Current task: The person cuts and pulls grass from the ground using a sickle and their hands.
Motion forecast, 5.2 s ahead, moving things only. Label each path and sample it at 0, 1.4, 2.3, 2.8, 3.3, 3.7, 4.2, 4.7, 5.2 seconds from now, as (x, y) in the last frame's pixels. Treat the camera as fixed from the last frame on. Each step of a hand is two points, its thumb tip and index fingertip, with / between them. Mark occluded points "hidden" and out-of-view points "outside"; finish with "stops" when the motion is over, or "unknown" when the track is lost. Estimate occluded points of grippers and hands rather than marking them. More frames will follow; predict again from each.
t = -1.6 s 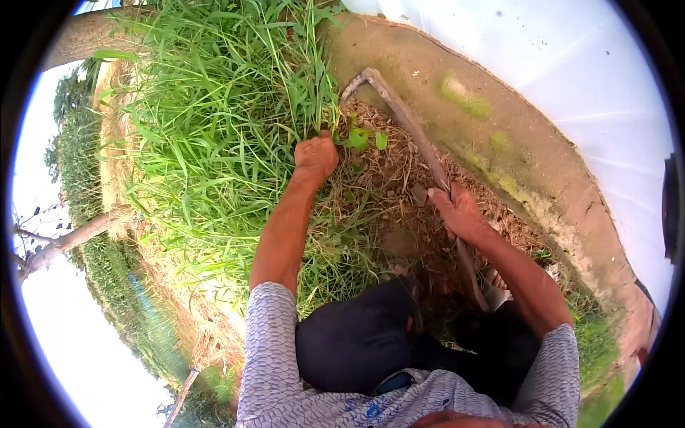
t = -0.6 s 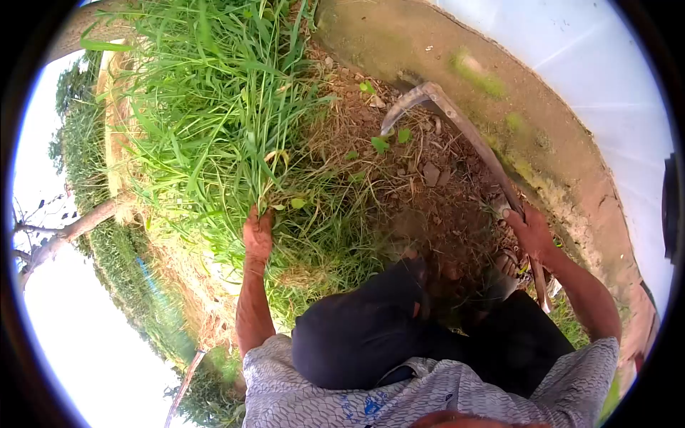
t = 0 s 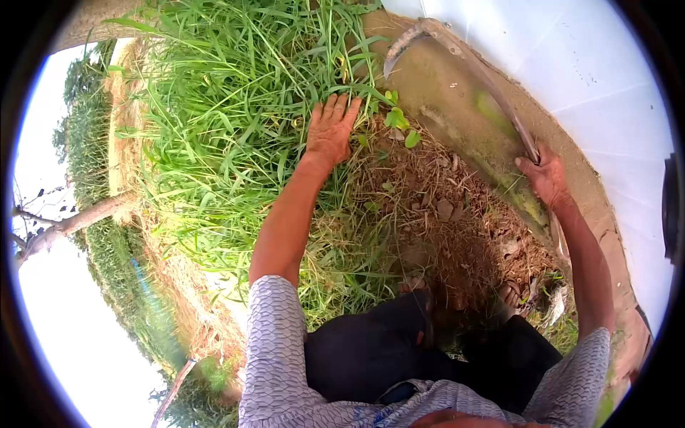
sickle with wooden handle: (507, 111) (503, 114) (500, 110) (497, 106) (502, 111) (505, 115) (504, 114) (488, 143) (462, 154)
bunch of long green grass: (321, 80) (325, 81) (322, 85) (318, 95) (317, 125) (281, 218) (277, 285) hidden hidden
left hand: (341, 135)/(353, 96) (336, 135)/(330, 117) (340, 138)/(334, 128) (339, 144)/(336, 135) (338, 177)/(337, 172) (296, 272)/(299, 259) (298, 336)/(296, 321) (346, 174)/(315, 156) (355, 173)/(345, 180)
right hand: (519, 158)/(529, 151) (522, 164)/(531, 162) (524, 163)/(532, 160) (524, 163)/(532, 161) (524, 161)/(532, 158) (524, 163)/(530, 161) (521, 164)/(526, 159) (501, 206)/(511, 204) (463, 209)/(475, 204)

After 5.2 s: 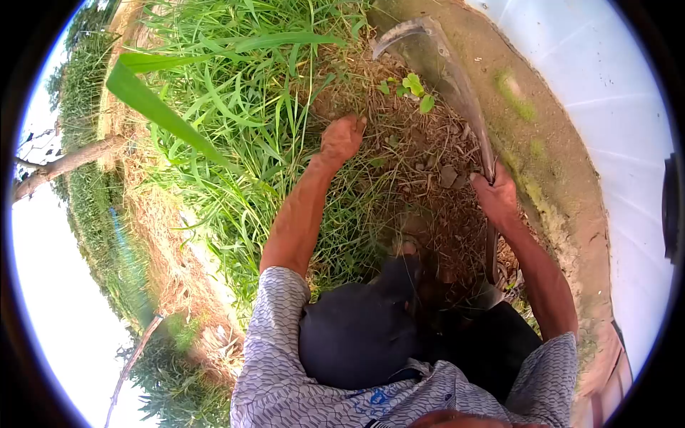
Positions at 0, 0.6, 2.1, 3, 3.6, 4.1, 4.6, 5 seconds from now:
sickle with wooden handle: (477, 122) (494, 185) (444, 203) (441, 193) (451, 184) (428, 197) (436, 203) (438, 222)
tangle of thin grass stems: (351, 144) (353, 183) (355, 196) (348, 210) (300, 235) (326, 208) (327, 231) (319, 257)
left hand: (366, 121)/(354, 129) (365, 193)/(357, 188) (346, 200)/(343, 193) (337, 228)/(337, 213) (277, 250)/(277, 237) (323, 183)/(331, 148) (318, 221)/(325, 212) (300, 259)/(307, 253)
right hand: (472, 174)/(483, 173) (511, 245)/(520, 241) (472, 251)/(481, 238) (470, 242)/(478, 228) (473, 240)/(483, 229) (454, 245)/(463, 234) (472, 257)/(480, 244) (466, 259)/(473, 247)

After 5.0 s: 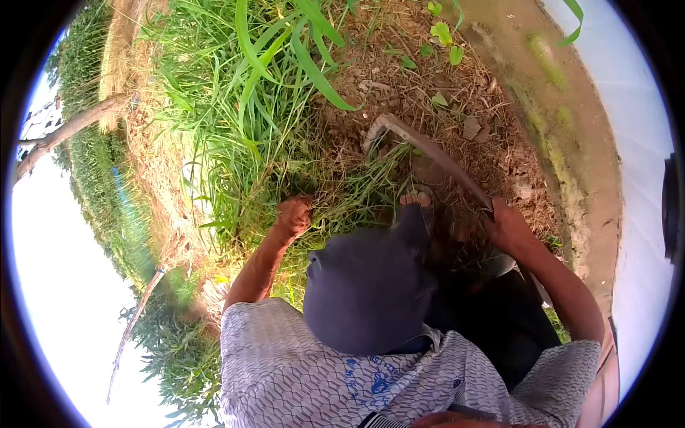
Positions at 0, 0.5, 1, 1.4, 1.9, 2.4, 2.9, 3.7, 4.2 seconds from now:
sickle with wooden handle: (458, 173) (459, 183) (433, 186) (472, 192) (514, 145) (510, 156) (552, 192) (496, 137) (527, 52)
tangle of thin grass stems: (326, 203) (341, 191) (344, 199) (296, 240) (274, 242) (261, 239) (261, 239) (261, 239) hidden
small tuft of grass: hidden hidden hidden hidden (391, 168) (391, 168) (418, 164) (271, 163) hidden
left hand: (306, 204)/(314, 198) (330, 184)/(339, 152) (339, 202)/(338, 202) (302, 263)/(298, 262) (250, 245)/(250, 241) (417, 164)/(395, 146) (412, 172)/(410, 180) (279, 179)/(274, 166) (347, 80)/(351, 70)
right hand: (484, 217)/(492, 205) (493, 237)/(500, 224) (466, 229)/(474, 218) (515, 255)/(520, 245) (529, 211)/(538, 205) (525, 223)/(534, 215) (542, 276)/(548, 274) (529, 236)/(542, 222) (549, 135)/(558, 133)

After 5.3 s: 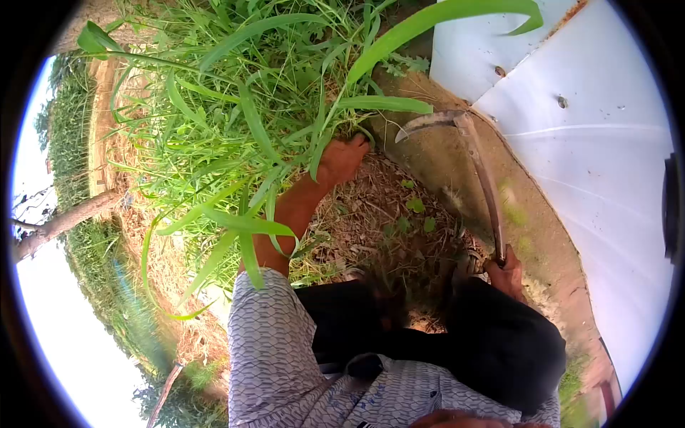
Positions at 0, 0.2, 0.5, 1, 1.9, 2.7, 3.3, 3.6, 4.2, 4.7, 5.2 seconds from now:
sickle with wooden handle: (484, 180) (485, 193) (474, 199) (464, 192) (402, 149) (400, 154) (452, 184) (394, 159) (396, 169) (415, 177) (368, 181)
bunch of tall leafy grass: (340, 107) (343, 117) (350, 119) (297, 202) hidden hidden hidden hidden hidden hidden hidden
bunch of green grass: hidden hidden hidden hidden (290, 122) (286, 139) (280, 192) (278, 156) (283, 149) (284, 259) hidden
left hand: (350, 164)/(365, 143) (349, 164)/(352, 152) (350, 165)/(353, 155) (307, 262)/(303, 263) (313, 149)/(307, 140) (301, 170)/(298, 161) (303, 207)/(299, 207) (298, 179)/(298, 166) (305, 179)/(297, 174) (307, 289)/(307, 285) (295, 214)/(297, 193)
right hand: (491, 261)/(497, 259) (490, 265)/(497, 263) (482, 266)/(489, 263) (477, 262)/(484, 257) (421, 199)/(430, 189) (424, 199)/(432, 186) (472, 242)/(480, 231) (423, 209)/(429, 197) (416, 210)/(424, 197) (444, 233)/(447, 220) (399, 222)/(405, 207)

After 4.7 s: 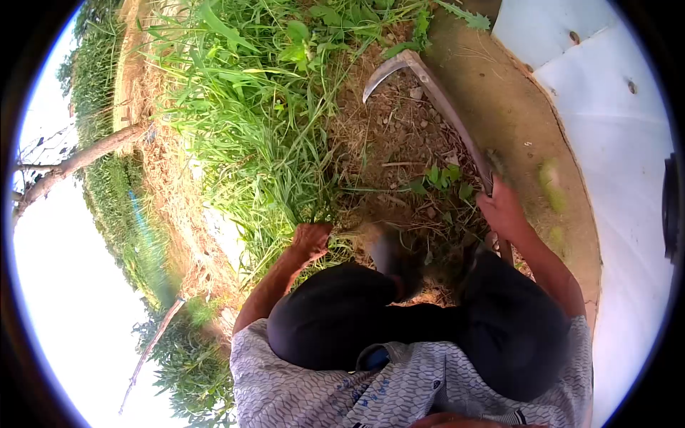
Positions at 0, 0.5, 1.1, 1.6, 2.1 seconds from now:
sickle with wooden handle: (462, 133) (411, 127) (406, 126) (420, 134) (483, 159)
bunch of green grass: hidden (303, 120) (303, 121) (302, 148) hidden
left hand: (324, 233)/(325, 229) (325, 150)/(331, 128) (320, 147)/(317, 149) (329, 185)/(325, 177) (312, 280)/(306, 276)
right hand: (482, 199)/(488, 186) (437, 177)/(446, 162) (432, 170)/(439, 157) (452, 183)/(457, 168) (507, 236)/(510, 230)

